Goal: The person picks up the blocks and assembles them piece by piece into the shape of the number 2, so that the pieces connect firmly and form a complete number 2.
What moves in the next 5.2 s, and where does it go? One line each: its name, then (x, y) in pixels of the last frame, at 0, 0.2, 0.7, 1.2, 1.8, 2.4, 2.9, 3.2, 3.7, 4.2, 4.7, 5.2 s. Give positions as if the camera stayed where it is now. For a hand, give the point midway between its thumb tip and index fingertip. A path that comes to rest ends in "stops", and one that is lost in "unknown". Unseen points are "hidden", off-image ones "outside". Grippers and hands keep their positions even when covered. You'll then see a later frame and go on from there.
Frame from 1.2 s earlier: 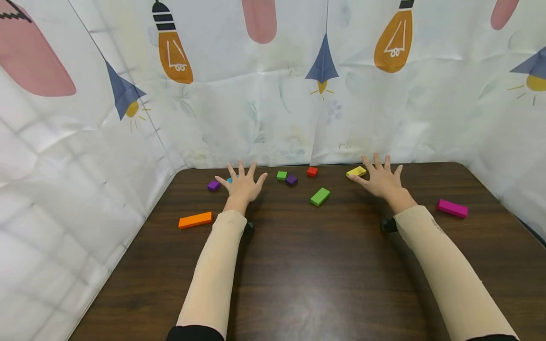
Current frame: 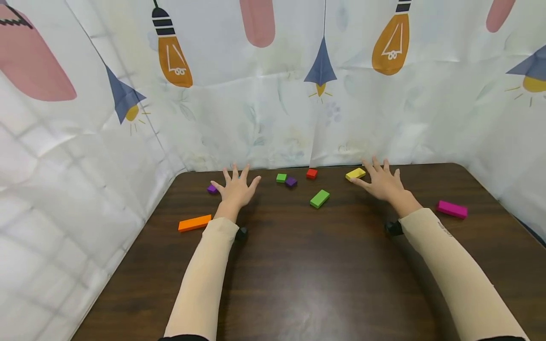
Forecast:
long orange block: (195, 224) (195, 224) (195, 224) (195, 224) (195, 224) (195, 224) (195, 224) (195, 224) (198, 222) (198, 222) (199, 222) (208, 220)
magenta rectangular block: (452, 209) (452, 209) (452, 209) (452, 209) (452, 209) (452, 209) (452, 209) (452, 209) (452, 208) (452, 207) (445, 206) (433, 207)
left hand: (245, 170) (244, 171) (241, 172) (236, 176) (227, 179) (213, 190) (204, 203) (201, 211) (197, 223) (196, 224) (198, 223) (206, 221)

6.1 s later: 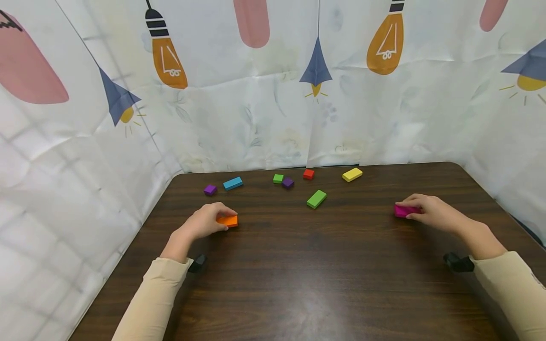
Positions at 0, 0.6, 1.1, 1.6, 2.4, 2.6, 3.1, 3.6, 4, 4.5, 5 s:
long orange block: (222, 223) (234, 225) (243, 229) (252, 235) (266, 243) (269, 244) (279, 251) (286, 254) (292, 257) (297, 260) (300, 262)
magenta rectangular block: (409, 211) (396, 216) (387, 220) (381, 226) (367, 236) (365, 238) (356, 244) (351, 251) (347, 256) (345, 260) (342, 263)
left hand: (221, 223) (234, 226) (243, 232) (253, 239) (267, 248) (270, 249) (280, 256) (289, 259) (295, 263) (301, 265) (304, 267)
right hand: (397, 212) (384, 217) (375, 224) (369, 230) (355, 238) (352, 241) (345, 247) (339, 254) (335, 259) (331, 265) (329, 269)

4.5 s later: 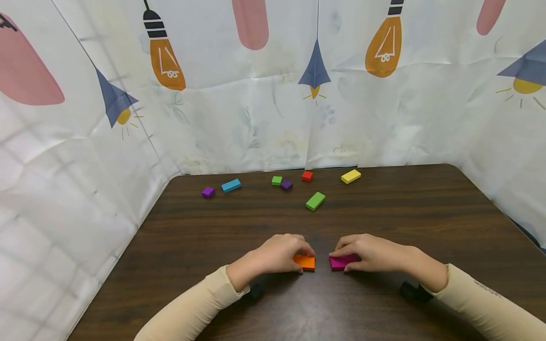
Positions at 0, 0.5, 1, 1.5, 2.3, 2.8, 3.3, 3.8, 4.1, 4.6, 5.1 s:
magenta rectangular block: (345, 262) (342, 265) (342, 266) (339, 266) (334, 266) stops
left hand: (301, 267) (304, 270) (292, 268) (275, 266) (278, 269) (278, 269) (275, 262) (273, 234) (278, 218) (286, 208) (292, 201)

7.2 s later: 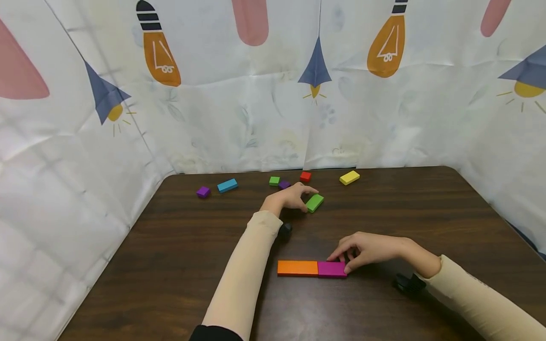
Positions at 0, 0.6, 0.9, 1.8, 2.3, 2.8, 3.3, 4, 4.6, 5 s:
green rectangular block: (314, 203) (312, 203) (308, 203) (294, 219) (287, 226) (282, 230) (283, 237) (288, 243) stops
left hand: (305, 203) (302, 203) (300, 204) (285, 219) (277, 227) (272, 232) (273, 238) (277, 245) stops

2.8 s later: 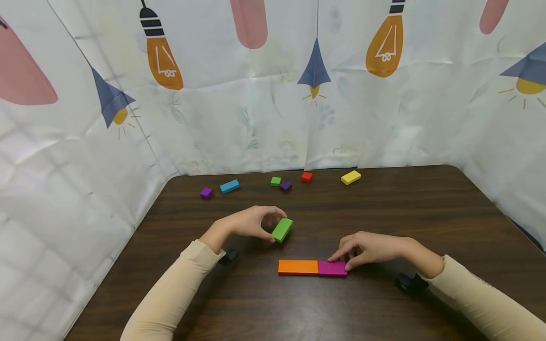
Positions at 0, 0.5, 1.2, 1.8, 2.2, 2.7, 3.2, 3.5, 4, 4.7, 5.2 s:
green rectangular block: (282, 229) (283, 236) (288, 242) (291, 243) stops
left hand: (273, 231) (274, 237) (278, 244) (280, 243) (279, 243) (281, 246) (283, 248) (282, 248) (282, 248) (280, 245) (271, 245)

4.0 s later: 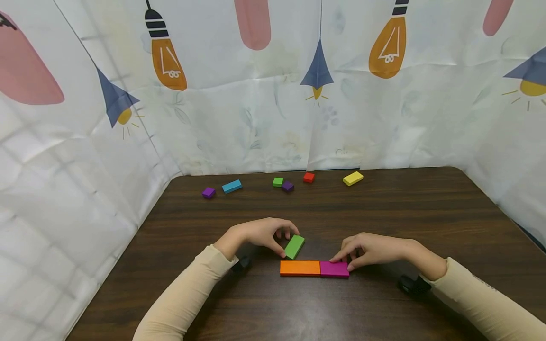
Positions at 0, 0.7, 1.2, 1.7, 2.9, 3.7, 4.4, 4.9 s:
left hand: (284, 248) (282, 246) (273, 246) (273, 259) (276, 261) stops
right hand: (334, 270) (334, 269) (333, 268) (335, 241) (342, 179) (349, 177) (348, 178) (344, 180)

